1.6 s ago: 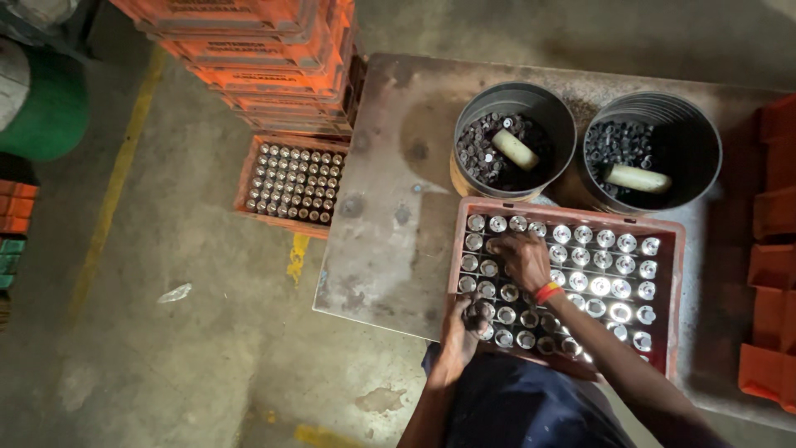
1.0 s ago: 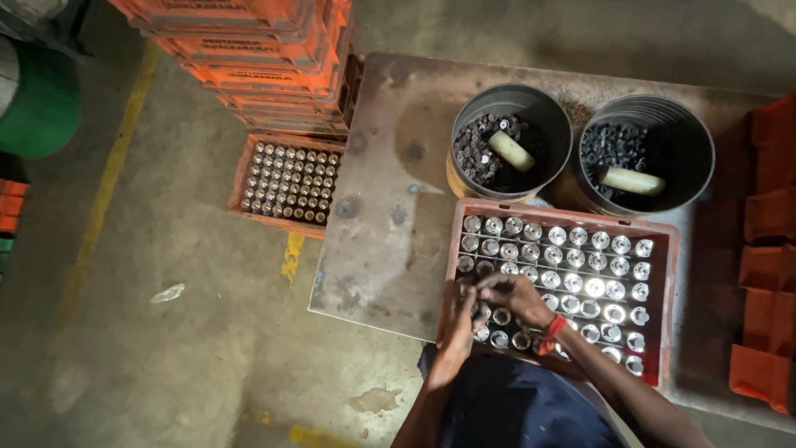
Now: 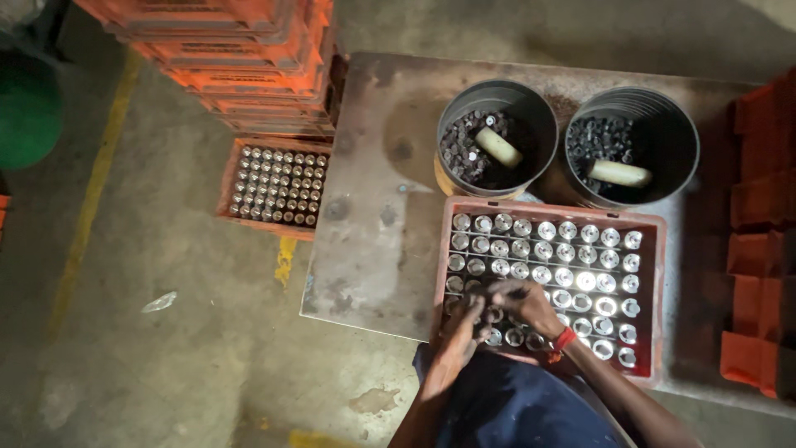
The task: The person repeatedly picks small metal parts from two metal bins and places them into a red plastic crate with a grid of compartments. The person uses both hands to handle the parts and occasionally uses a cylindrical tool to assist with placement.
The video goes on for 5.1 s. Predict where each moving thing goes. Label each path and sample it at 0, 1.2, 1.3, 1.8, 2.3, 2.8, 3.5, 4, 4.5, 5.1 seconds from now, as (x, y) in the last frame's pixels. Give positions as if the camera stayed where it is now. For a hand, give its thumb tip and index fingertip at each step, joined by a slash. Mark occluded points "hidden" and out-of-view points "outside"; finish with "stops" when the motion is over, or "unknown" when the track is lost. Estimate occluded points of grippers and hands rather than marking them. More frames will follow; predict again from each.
handful of small dark metal parts: (483, 319) (469, 317) (470, 315) (483, 313) (468, 308) (474, 311) hidden hidden hidden hidden
left hand: (481, 299)/(487, 290) (459, 295)/(469, 293) (461, 296)/(470, 294) (481, 295)/(489, 290) (464, 294)/(471, 287) (448, 290)/(479, 283) (441, 291)/(481, 281) (442, 292)/(480, 275) (434, 297)/(471, 280) (438, 294)/(469, 283)
right hand: (492, 296)/(488, 285) (502, 252)/(503, 246) (500, 245)/(500, 240) (484, 305)/(475, 294) (502, 219)/(504, 215) (490, 307)/(487, 290) (514, 264)/(517, 256) (500, 300)/(500, 289) (514, 245)/(517, 236) (463, 181)/(447, 169)

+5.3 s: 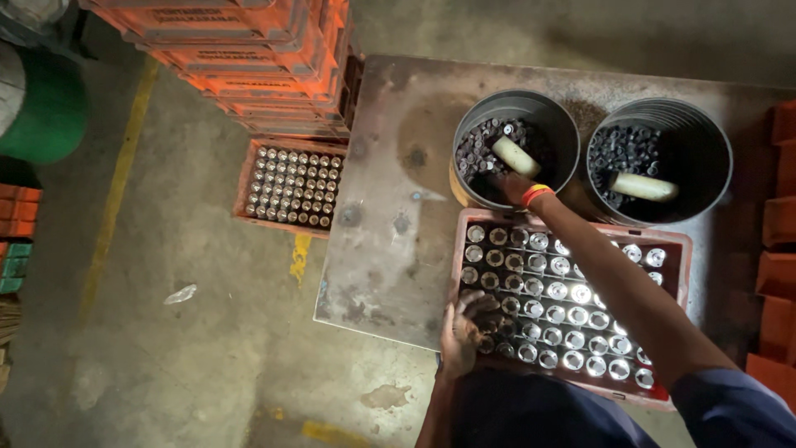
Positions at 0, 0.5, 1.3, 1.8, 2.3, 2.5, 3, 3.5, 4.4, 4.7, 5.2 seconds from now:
handful of small dark metal parts: hidden (508, 216) (501, 324) (498, 331) (515, 335) (514, 332) (504, 339) (522, 334) (523, 336) (536, 339) (531, 336)
left hand: (449, 302)/(480, 293) (450, 296)/(478, 282) (491, 308)/(507, 305) (491, 309)/(503, 306) (507, 318)/(509, 305) (504, 314)/(514, 311) (499, 318)/(507, 322) (522, 320)/(523, 306) (523, 318)/(533, 310) (542, 320)/(550, 318) (531, 316)/(542, 315)
right hand: (482, 184)/(476, 179) (498, 204)/(492, 211) (546, 240)/(552, 232) (537, 241)/(538, 235) (522, 334)/(522, 326) (535, 321)/(530, 313) (551, 284)/(553, 275) (537, 329)/(534, 304) (576, 286)/(570, 275) (566, 318)/(562, 307) (587, 285)/(589, 276)

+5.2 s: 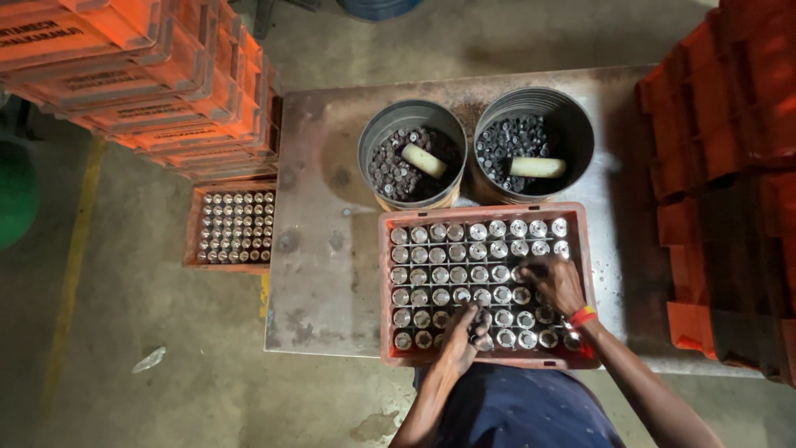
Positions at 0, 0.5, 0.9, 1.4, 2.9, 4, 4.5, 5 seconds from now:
handful of small dark metal parts: (478, 327) (484, 335) (480, 328) (493, 333) (431, 328) (440, 328) (465, 331) (459, 332)
left hand: (474, 308)/(484, 305) (486, 316)/(493, 306) (475, 308)/(483, 310) (496, 315)/(500, 311) (418, 314)/(429, 311) (428, 306)/(438, 309) (460, 315)/(466, 302) (452, 314)/(458, 308)
right hand: (520, 269)/(521, 260) (530, 295)/(528, 283) (538, 271)/(540, 264) (524, 309)/(521, 300) (491, 252)/(494, 244) (483, 228)/(487, 220) (471, 319)/(459, 307) (499, 244)/(504, 237)

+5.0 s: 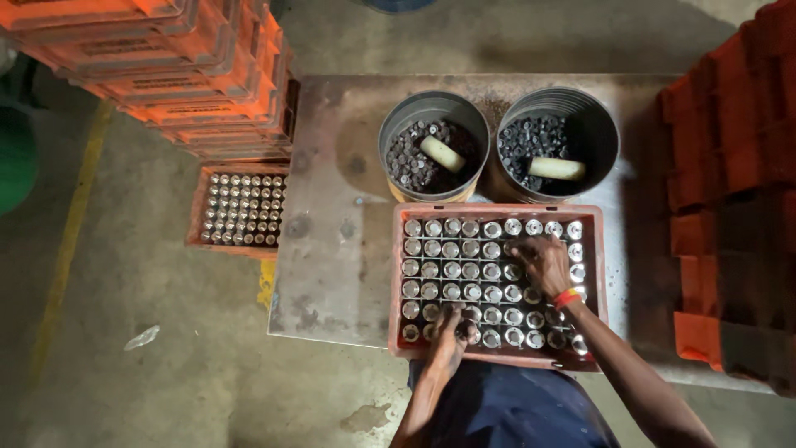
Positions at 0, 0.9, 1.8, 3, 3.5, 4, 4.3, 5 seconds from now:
left hand: (458, 310)/(463, 305) (435, 303)/(460, 293) (446, 302)/(490, 297) (442, 290)/(492, 282) (423, 307)/(465, 290) (419, 296)/(395, 285) (424, 289)/(404, 274) (404, 292)/(386, 286)
right hand: (510, 244)/(515, 237) (517, 237)/(518, 229) (491, 325)/(487, 312) (506, 303)/(498, 294) (529, 223)/(533, 218) (467, 184)/(469, 172) (428, 191)/(420, 176) (417, 186)/(412, 183)

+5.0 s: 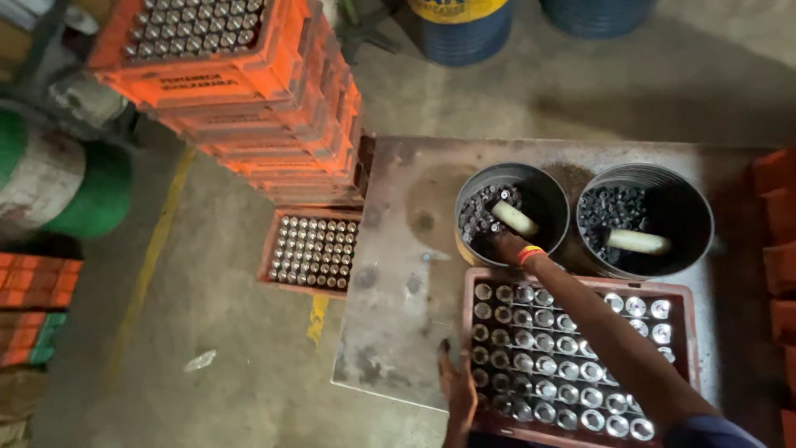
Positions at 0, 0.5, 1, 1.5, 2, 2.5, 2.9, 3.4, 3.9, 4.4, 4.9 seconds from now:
handful of small dark metal parts: hidden (510, 215) (542, 358) (566, 384) (545, 393) (563, 393) (563, 394) (526, 394) (554, 400) (533, 399) (552, 408)
left hand: (464, 350)/(444, 340) (442, 345)/(422, 336) (498, 355)/(510, 349) (555, 354)/(578, 360) (540, 369)/(553, 373) (549, 364)/(560, 365) (553, 368)/(563, 370) (521, 371)/(530, 371) (561, 389)/(558, 373) (532, 378)/(532, 373) (563, 396)/(565, 383)
right hand: (481, 244)/(475, 239) (504, 188)/(494, 188) (542, 323)/(543, 349) (596, 356)/(591, 350) (628, 323)/(620, 314) (576, 386)/(573, 372) (577, 390)/(573, 379) (621, 307)/(621, 297) (568, 395)/(562, 378) (646, 326)/(656, 317) (599, 394)/(592, 375)

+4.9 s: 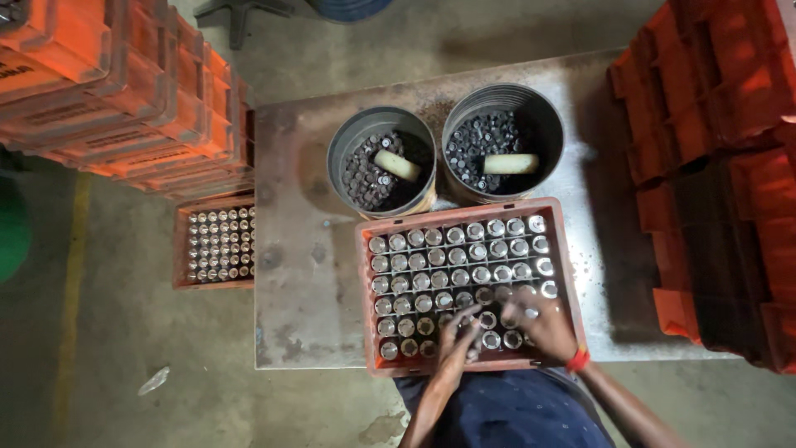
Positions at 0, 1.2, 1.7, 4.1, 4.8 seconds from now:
cream cylindrical tool: (397, 164) (397, 164) (397, 164) (442, 296) (455, 312)
handful of small dark metal parts: (469, 336) (456, 338) (438, 315) hidden hidden
left hand: (476, 323)/(479, 310) (452, 320)/(459, 317) (431, 292)/(442, 296) (460, 290)/(468, 279) (456, 305)/(465, 289)
right hand: (507, 313)/(500, 297) (539, 236)/(539, 222) (555, 233)/(559, 227) (547, 227)/(563, 210) (547, 215)/(562, 204)

